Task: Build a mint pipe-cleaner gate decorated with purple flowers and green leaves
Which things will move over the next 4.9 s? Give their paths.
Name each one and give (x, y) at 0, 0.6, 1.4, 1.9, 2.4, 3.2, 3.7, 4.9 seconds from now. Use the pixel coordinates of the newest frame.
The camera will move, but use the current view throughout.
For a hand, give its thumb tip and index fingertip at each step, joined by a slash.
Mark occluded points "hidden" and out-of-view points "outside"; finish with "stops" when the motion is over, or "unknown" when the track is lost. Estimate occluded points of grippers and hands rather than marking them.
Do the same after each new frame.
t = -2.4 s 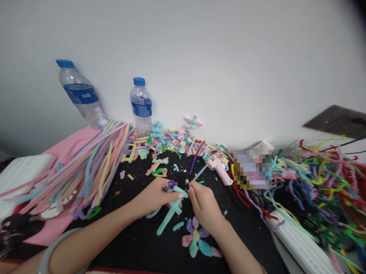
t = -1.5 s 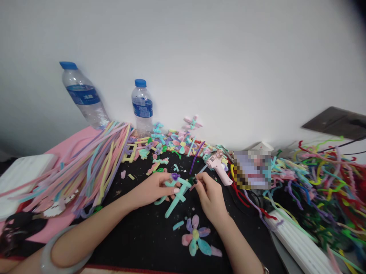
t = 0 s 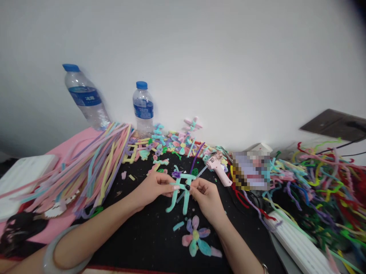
mint pipe-cleaner gate with purple flower: (182, 189) (166, 167) stops
dark purple pipe cleaner: (196, 157) (196, 157) (196, 157) (196, 157) (196, 157) (196, 157) (196, 157) (204, 144)
short mint pipe-cleaner piece: hidden hidden hidden hidden hidden (187, 134) (162, 165) hidden
left hand: (179, 187)/(177, 191) (166, 165)/(161, 162) (165, 166)/(155, 178) (165, 165)/(154, 178) (159, 158)/(158, 169) (159, 159)/(161, 162) (167, 165)/(168, 173) (146, 152)/(141, 145)
right hand: (187, 185)/(190, 192) (214, 171)/(211, 175) (186, 164)/(184, 162) (190, 158)/(185, 153) (191, 154)/(187, 149) (197, 143)/(194, 142) (174, 178)/(172, 185) (205, 145)/(201, 143)

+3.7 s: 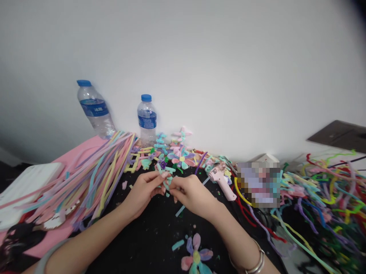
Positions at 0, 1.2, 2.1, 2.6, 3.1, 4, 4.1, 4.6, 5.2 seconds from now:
dark purple pipe cleaner: (200, 162) (206, 156) (201, 199) (202, 211) (203, 219) (210, 225) (217, 226) (210, 221) (210, 212)
left hand: (168, 176)/(168, 185) (148, 162)/(143, 154) (177, 185)/(177, 193) (183, 196)/(183, 205) (185, 201)/(179, 216) (170, 183)/(165, 196) (165, 176)/(161, 189) (178, 195)/(171, 210) (184, 196)/(186, 197)
right hand: (174, 191)/(172, 198) (207, 157)/(202, 154) (199, 203)/(198, 192) (188, 202)/(190, 210) (187, 208)/(195, 221) (193, 205)/(202, 222) (197, 202)/(205, 220) (189, 206)/(197, 222) (195, 198)/(199, 214)

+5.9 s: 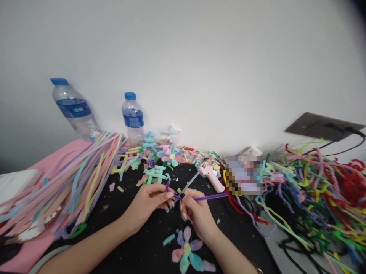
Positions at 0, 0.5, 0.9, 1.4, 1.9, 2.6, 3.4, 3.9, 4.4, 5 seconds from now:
dark purple pipe cleaner: (196, 199) (191, 189) (192, 190) (190, 189) (181, 195) (190, 192) (189, 189) (185, 185) (181, 182) (178, 184)
left hand: (173, 192)/(173, 195) (171, 191)/(163, 204) (172, 191)/(164, 203) (173, 198)/(160, 210) (172, 226)/(162, 232) (176, 215)/(174, 219) (171, 205)/(166, 220) (175, 206)/(174, 213) (175, 204)/(175, 211) (178, 207)/(175, 215)
right hand: (181, 193)/(183, 208) (184, 190)/(183, 195) (181, 192)/(184, 195) (181, 196)/(183, 195) (172, 208)/(176, 207) (177, 197)/(180, 201) (174, 202)/(178, 208) (178, 199)/(184, 211) (179, 197)/(184, 211) (177, 202)/(178, 212)

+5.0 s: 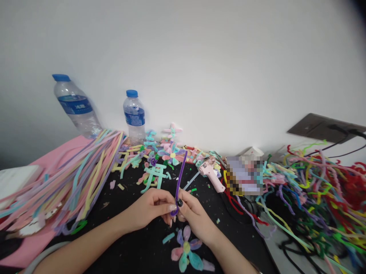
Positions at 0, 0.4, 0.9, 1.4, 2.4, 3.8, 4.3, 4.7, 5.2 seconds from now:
dark purple pipe cleaner: (179, 183) (185, 181) (182, 181) (179, 184) (187, 184) (191, 188) (195, 188) (195, 189) (203, 192)
left hand: (178, 206)/(175, 214) (180, 208)/(178, 213) (180, 210)/(174, 216) (180, 216)/(174, 221) (180, 212)/(171, 221) (176, 208)/(172, 219) (176, 205)/(172, 216) (176, 209)/(170, 217) (179, 206)/(180, 206)
right hand: (178, 201)/(178, 211) (178, 195)/(179, 209) (176, 202)/(182, 212) (174, 205)/(179, 215) (182, 199)/(175, 201) (179, 199)/(184, 210) (179, 197)/(184, 212) (176, 206)/(176, 214) (182, 193)/(183, 207)

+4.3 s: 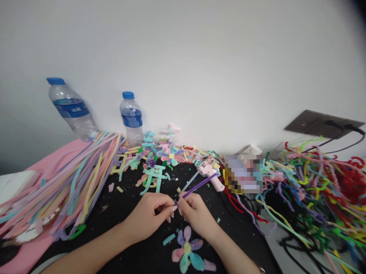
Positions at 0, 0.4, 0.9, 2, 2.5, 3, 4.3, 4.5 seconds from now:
dark purple pipe cleaner: (194, 188) (194, 188) (202, 192) (205, 213) (198, 218) (201, 214) (205, 199) (200, 202)
left hand: (175, 206)/(172, 217) (176, 210)/(169, 218) (178, 206)/(179, 206) (178, 197)/(176, 204) (176, 197)/(169, 210) (174, 198)/(166, 215) (175, 202)/(179, 204) (174, 203)/(172, 212)
right hand: (178, 197)/(183, 212) (175, 207)/(175, 214) (181, 193)/(183, 207) (181, 196)/(180, 207) (177, 200)/(179, 211) (179, 199)/(180, 211) (181, 193)/(180, 205) (179, 196)/(179, 208)

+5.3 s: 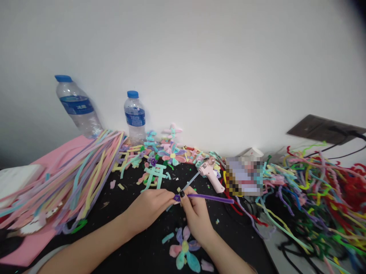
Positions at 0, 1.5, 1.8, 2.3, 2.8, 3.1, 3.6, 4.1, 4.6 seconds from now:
dark purple pipe cleaner: (204, 197) (194, 187) (180, 165) (180, 165) (172, 160) (159, 162) (163, 162) (165, 152) (181, 165)
yellow-handled scissors: (228, 179) (228, 179) (227, 173) (229, 173) (227, 160) (177, 186) (173, 189) (202, 182) (188, 194)
red pipe cleaner: (234, 206) (234, 206) (232, 200) (228, 191) (224, 183) (210, 177) (209, 191) (190, 187) (206, 180)
bent lavender pipe cleaner: (254, 225) (254, 225) hidden hidden hidden (232, 214) (229, 225) (196, 203) (235, 214)
left hand: (175, 199)/(176, 202) (174, 198)/(175, 203) (171, 188)/(171, 187) (172, 187)/(172, 188) (171, 184)/(169, 186) (169, 194)/(166, 197) (169, 192)/(166, 194) (161, 175)/(161, 173) (164, 181)/(165, 184)
right hand: (183, 193)/(183, 205) (181, 195)/(183, 202) (226, 179)/(226, 174) (231, 175)/(230, 178) (239, 172)/(237, 174) (188, 197)/(184, 199) (178, 201)/(179, 191) (199, 188)/(206, 189) (190, 202)/(196, 197)

